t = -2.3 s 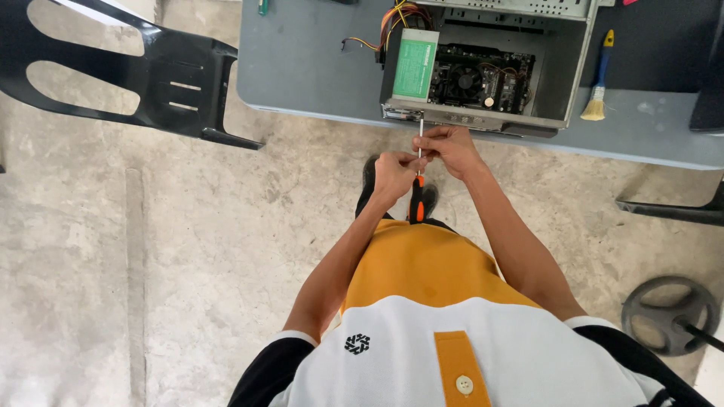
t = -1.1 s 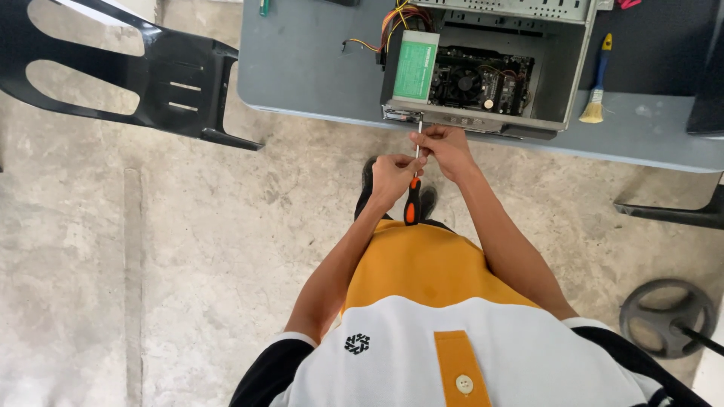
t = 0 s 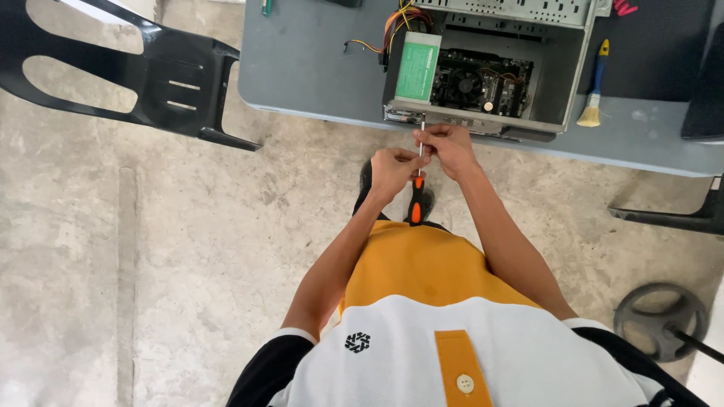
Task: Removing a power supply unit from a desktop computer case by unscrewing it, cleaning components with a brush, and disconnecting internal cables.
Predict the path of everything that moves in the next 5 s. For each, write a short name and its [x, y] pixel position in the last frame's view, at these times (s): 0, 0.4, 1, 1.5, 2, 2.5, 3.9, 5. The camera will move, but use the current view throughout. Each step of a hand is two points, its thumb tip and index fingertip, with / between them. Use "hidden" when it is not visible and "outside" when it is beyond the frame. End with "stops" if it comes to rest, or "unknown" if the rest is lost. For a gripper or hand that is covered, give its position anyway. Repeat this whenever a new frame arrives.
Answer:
orange and black screwdriver: [419, 181] [412, 182] [414, 183] [410, 184] [325, 200] [316, 265] [303, 225] [381, 177]
left hand: [430, 159]/[421, 158] [421, 156]/[422, 157] [419, 148]/[424, 155] [415, 153]/[427, 159] [331, 198]/[326, 208] [311, 240]/[324, 241] [296, 204]/[308, 204] [388, 157]/[390, 152]
right hand: [411, 131]/[417, 131] [409, 129]/[414, 129] [423, 109]/[418, 114] [422, 114]/[425, 119] outside/[370, 15] [372, 0]/outside [358, 13]/[356, 10] [397, 153]/[398, 151]

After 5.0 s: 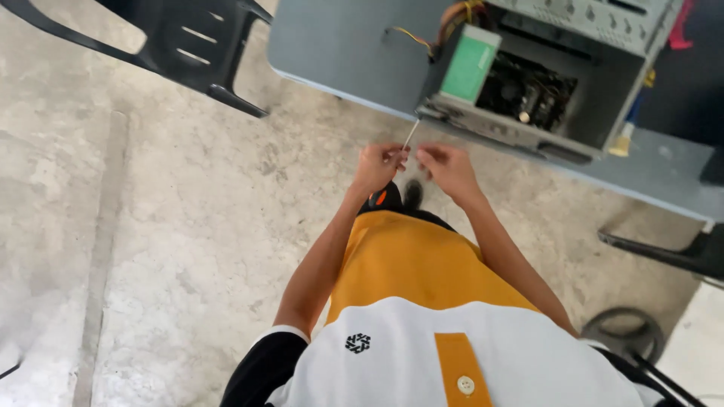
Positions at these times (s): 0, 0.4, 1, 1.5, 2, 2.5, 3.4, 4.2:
orange and black screwdriver: [395, 171] [411, 172] [410, 167] [411, 167] [408, 168] [407, 168] [403, 168] [404, 162]
left hand: [406, 151]/[408, 147] [423, 150]/[419, 144] [420, 143]/[414, 137] [420, 144]/[416, 140] [415, 134]/[420, 139] [421, 141]/[418, 148] [417, 131]/[427, 143] [416, 113]/[422, 109]
right hand: [418, 150]/[418, 147] [421, 132]/[422, 126] [416, 126]/[416, 122] [417, 128]/[417, 124] [417, 123]/[415, 115] [409, 117]/[415, 121] [434, 108]/[463, 20] [438, 104]/[452, 24]

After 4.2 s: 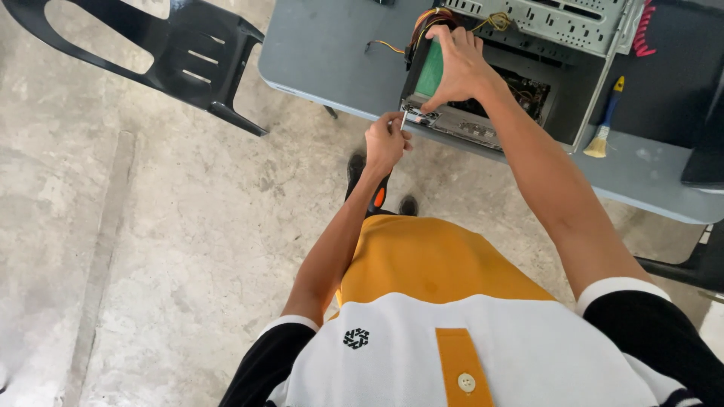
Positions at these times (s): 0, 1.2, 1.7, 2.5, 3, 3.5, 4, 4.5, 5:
orange and black screwdriver: [389, 166] hidden [364, 33] [407, 182] [406, 182] [406, 183] [407, 183] stops
left hand: [399, 119]/[405, 116] [360, 77]/[361, 86] [387, 8]/[384, 18] [410, 125]/[411, 126] [418, 136]/[417, 131] [421, 138]/[420, 133] [424, 139]/[423, 134] [430, 140]/[424, 139] [429, 142]/[427, 144]
right hand: [419, 111]/[429, 38] [419, 115]/[430, 46] [428, 110]/[442, 52] [408, 181]/[407, 176] [402, 185]/[404, 176] [402, 187]/[402, 179] [403, 185]/[403, 178] stops

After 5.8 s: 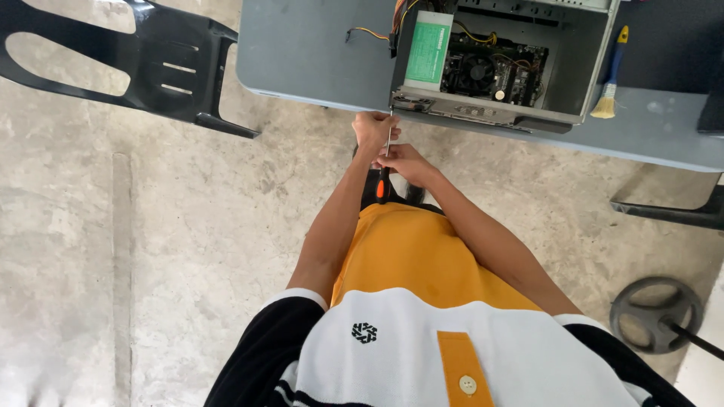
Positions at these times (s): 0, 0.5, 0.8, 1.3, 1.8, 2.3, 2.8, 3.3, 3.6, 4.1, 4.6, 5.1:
right hand: [370, 156]/[375, 156] [375, 151]/[381, 149] [376, 147]/[378, 144] [374, 148]/[381, 144] [378, 145]/[381, 142] [379, 147]/[382, 142] [378, 142]/[381, 145] [381, 141]/[383, 146] [379, 144]/[385, 149] [383, 149]/[392, 147] [405, 99]/[412, 31] [401, 93]/[413, 32]

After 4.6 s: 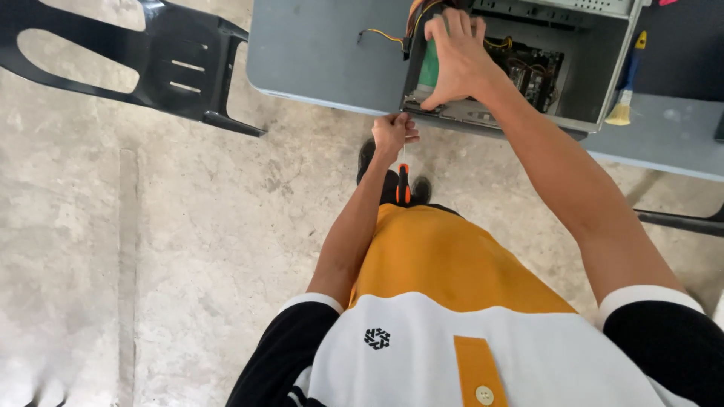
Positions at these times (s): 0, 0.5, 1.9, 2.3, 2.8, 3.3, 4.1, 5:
orange and black screwdriver: [404, 167] [401, 167] [394, 172] [393, 175] [390, 175] [390, 178] [391, 181] [470, 237]
left hand: [404, 113]/[412, 119] [411, 111]/[402, 113] [396, 112]/[401, 117] [404, 131]/[394, 130] [404, 130]/[394, 129] [399, 128]/[393, 128] [396, 124]/[390, 124] [325, 20]/[324, 27]
right hand: [422, 106]/[433, 38] [419, 99]/[435, 39] [385, 170]/[385, 165] [378, 173]/[389, 169] [381, 162]/[388, 159] [388, 160]/[391, 157] [387, 165]/[390, 164] [460, 219]/[459, 224]

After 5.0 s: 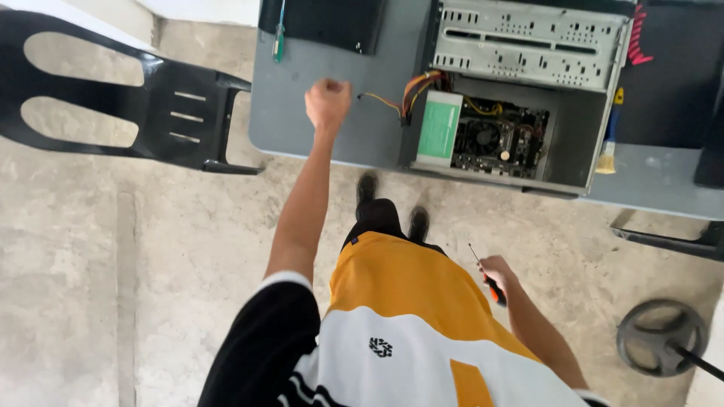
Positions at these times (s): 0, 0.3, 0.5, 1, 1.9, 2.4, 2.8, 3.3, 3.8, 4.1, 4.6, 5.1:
orange and black screwdriver: [488, 278] [471, 279] [471, 274] [469, 262] [495, 298] [579, 134] [591, 139] [613, 147] hidden hidden hidden hidden
grey power supply with green label: [439, 129] [439, 129] [439, 129] [439, 129] [439, 129] [439, 129] [439, 129] [447, 121] [457, 115] [466, 113] [549, 86] [463, 117]
left hand: [341, 87]/[340, 93] [368, 51]/[368, 50] [372, 53]/[373, 46] [374, 59]/[379, 61] [370, 60]/[373, 53] [350, 118]/[355, 106] [351, 176]/[353, 165] [423, 132]/[411, 110] [434, 132]/[416, 113] [427, 124]/[417, 116] [432, 111]/[417, 89] [395, 210]/[357, 192]
right hand: [478, 262]/[477, 266] [468, 265]/[462, 264] [463, 267]/[455, 267] [468, 248]/[461, 249] [517, 274]/[510, 278] [588, 117]/[594, 112] [551, 100]/[552, 102] [456, 140]/[454, 91] [463, 160]/[453, 80] [472, 160]/[456, 79] [644, 65]/outside [539, 86]/[492, 66]

